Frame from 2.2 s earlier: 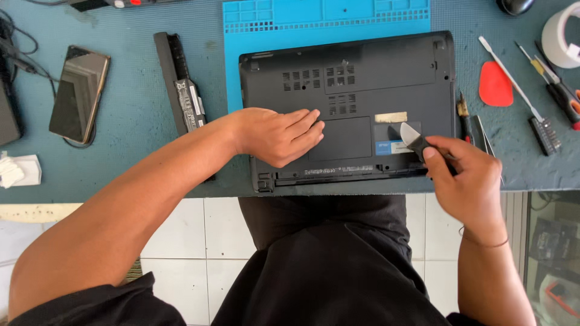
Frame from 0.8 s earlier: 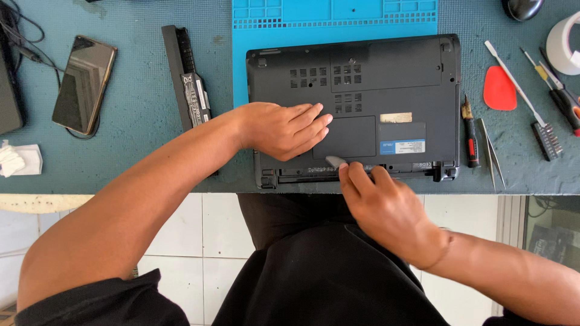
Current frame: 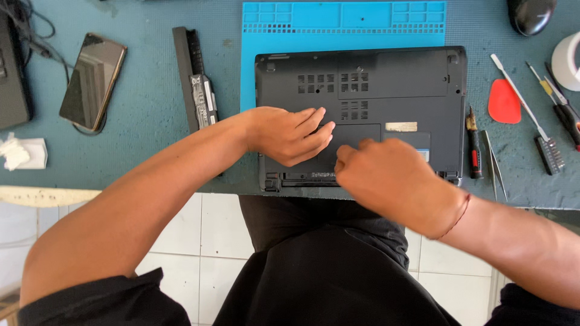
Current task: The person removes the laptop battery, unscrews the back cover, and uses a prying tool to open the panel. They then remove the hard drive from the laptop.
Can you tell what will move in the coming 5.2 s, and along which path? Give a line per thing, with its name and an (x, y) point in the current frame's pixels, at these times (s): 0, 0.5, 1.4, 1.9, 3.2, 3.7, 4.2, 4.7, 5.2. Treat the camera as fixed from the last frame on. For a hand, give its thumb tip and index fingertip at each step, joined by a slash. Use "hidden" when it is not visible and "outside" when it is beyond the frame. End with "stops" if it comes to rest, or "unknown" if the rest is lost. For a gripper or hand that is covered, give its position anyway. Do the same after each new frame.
black-handled metal prying knife: (343, 173) (341, 172) (394, 173) (395, 171) (383, 179) (392, 169) (389, 120) (386, 120) (372, 111)
left hand: (314, 143)/(330, 136) (317, 147)/(328, 137) (322, 145)/(330, 135) (318, 148)/(329, 137) (319, 151)/(333, 136) (329, 172)/(333, 124) (326, 170)/(320, 130) (325, 169)/(318, 133) (324, 168)/(317, 133)
right hand: (362, 166)/(358, 177) (367, 186)/(349, 172) (418, 184)/(388, 166) (417, 186)/(379, 167) (399, 188)/(377, 176) (402, 180)/(383, 174) (404, 123)/(383, 120) (407, 122)/(384, 118) (384, 103)/(367, 111)

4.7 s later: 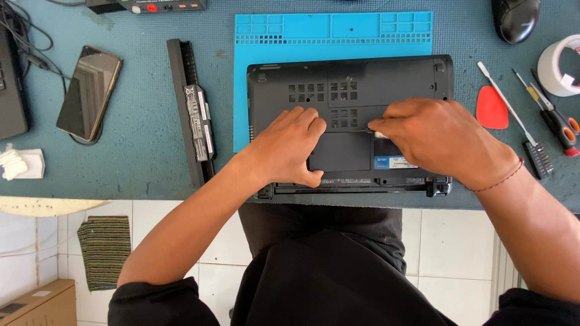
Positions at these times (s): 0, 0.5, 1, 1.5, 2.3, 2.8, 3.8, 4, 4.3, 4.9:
black-handled metal prying knife: (376, 128) (362, 120) (396, 132) (385, 128) (390, 135) (398, 155) (384, 135) (398, 139) (400, 130) (379, 119)
right hand: (396, 130)/(374, 126) (373, 112)/(358, 119) (418, 120)/(402, 133) (408, 121)/(389, 136) (379, 144)/(397, 149) (396, 151)/(387, 150) (385, 122)/(395, 132) (396, 132)/(386, 132) (419, 112)/(391, 118) (392, 104)/(383, 114)

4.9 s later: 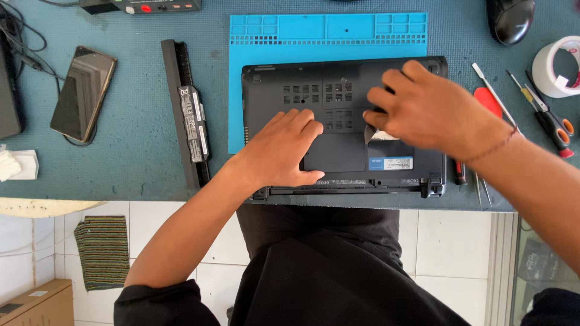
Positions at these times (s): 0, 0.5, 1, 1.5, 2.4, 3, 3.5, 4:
black-handled metal prying knife: (375, 121) (381, 122) (383, 126) (376, 126) (375, 121) (375, 145) (386, 147) hidden
right hand: (388, 107)/(379, 116) (390, 106)/(379, 111) (419, 122)/(403, 129) (415, 120)/(404, 124) (379, 123)/(401, 128) (387, 166)/(395, 175) (390, 148)/(412, 164) (369, 169)/(376, 179)

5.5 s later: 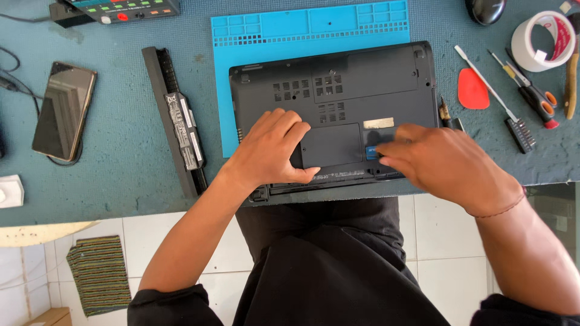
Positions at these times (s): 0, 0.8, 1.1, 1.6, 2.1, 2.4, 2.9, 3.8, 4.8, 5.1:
black-handled metal prying knife: (379, 155) (373, 166) (371, 170) (370, 169) (374, 171) (377, 159) (375, 160) (373, 160) (366, 121) (361, 122)
left hand: (315, 167)/(301, 133) (324, 169)/(310, 133) (321, 169)/(314, 131) (319, 170)/(314, 131) (320, 169)/(313, 130) (320, 169)/(314, 130) (325, 171)/(318, 129) (324, 170)/(315, 130) (337, 170)/(325, 129) (337, 170)/(325, 129)
right hand: (388, 162)/(382, 151) (397, 164)/(397, 174) (384, 183)/(386, 173) (391, 178)/(384, 170) (387, 182)/(377, 171) (383, 165)/(373, 156) (357, 168)/(366, 168) (376, 162)/(363, 147) (367, 130)/(367, 125) (363, 128)/(373, 126)

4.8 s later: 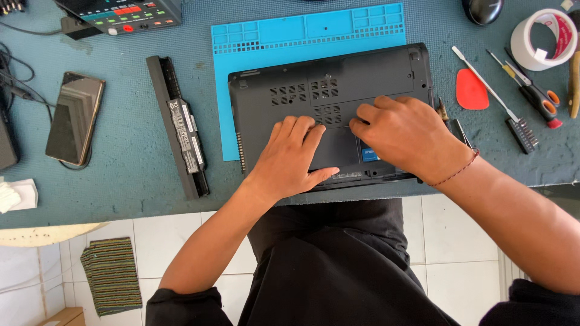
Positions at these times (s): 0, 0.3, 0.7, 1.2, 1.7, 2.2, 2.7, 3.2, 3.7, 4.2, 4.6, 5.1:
black-handled metal prying knife: (361, 122) (356, 123) (349, 125) (391, 106) (409, 125) (407, 116) (410, 118) (420, 122) (433, 133) stops
black cover panel with silver underside: (330, 149) (330, 149) (328, 147) (327, 148) (328, 147) (298, 125) (313, 133) (319, 136) (321, 128) (325, 116) (329, 131) (343, 145)
left hand: (334, 171)/(321, 131) (334, 172)/(321, 130) (332, 173)/(319, 133) (331, 171)/(316, 131) (338, 170)/(317, 131) (278, 125)/(300, 139) (294, 121)/(315, 145) (304, 126)/(310, 165) (323, 148)/(306, 109) (295, 126)/(297, 116) (291, 132)/(292, 115) (310, 163)/(306, 127)
right hand: (363, 131)/(364, 126) (359, 129)/(369, 126) (342, 121)/(357, 119) (376, 107)/(382, 108) (388, 122)/(390, 125) (401, 116)/(395, 99) (402, 116)/(400, 100) (397, 117)/(400, 100) (357, 128)/(352, 112) (357, 113)/(357, 110) (361, 123)/(360, 104) (376, 135)/(375, 121)

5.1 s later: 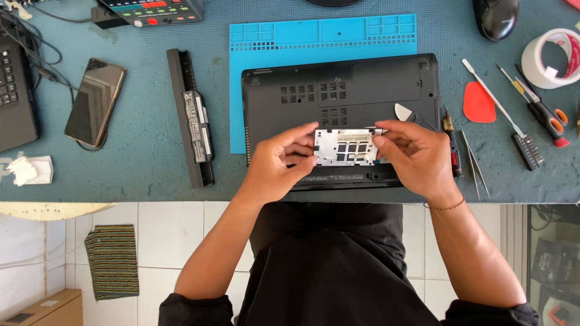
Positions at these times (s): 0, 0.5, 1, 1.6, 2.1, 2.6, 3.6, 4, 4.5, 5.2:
black-handled metal prying knife: (420, 124) (438, 133) (501, 140) (485, 141) (485, 141) (485, 141) hidden hidden hidden hidden
black cover panel with silver underside: (347, 147) (345, 141) (407, 163) (367, 182) (298, 177) (229, 164) (174, 167) (175, 153) (181, 53) (193, 102)
long black laptop battery: (192, 118) (192, 118) (192, 118) (192, 118) (192, 118) (192, 118) (175, 113) (190, 92) (232, 43) (222, 29)
left hand: (314, 161)/(313, 126) (316, 152)/(326, 144) (377, 160)/(390, 168) (337, 186)/(349, 192) (312, 201)/(292, 162) (205, 170)/(236, 163) (192, 184)/(152, 165) (198, 169)/(157, 154) (191, 77)/(163, 40) (213, 126)/(167, 86)
right hand: (380, 139)/(380, 126) (427, 142)/(437, 131) (499, 145)/(502, 145) (382, 201)/(398, 180) (308, 194)/(339, 183) (306, 173)/(310, 148) (195, 115)/(166, 124) (198, 115)/(183, 115) (251, 56)/(234, 25) (227, 112)/(204, 90)

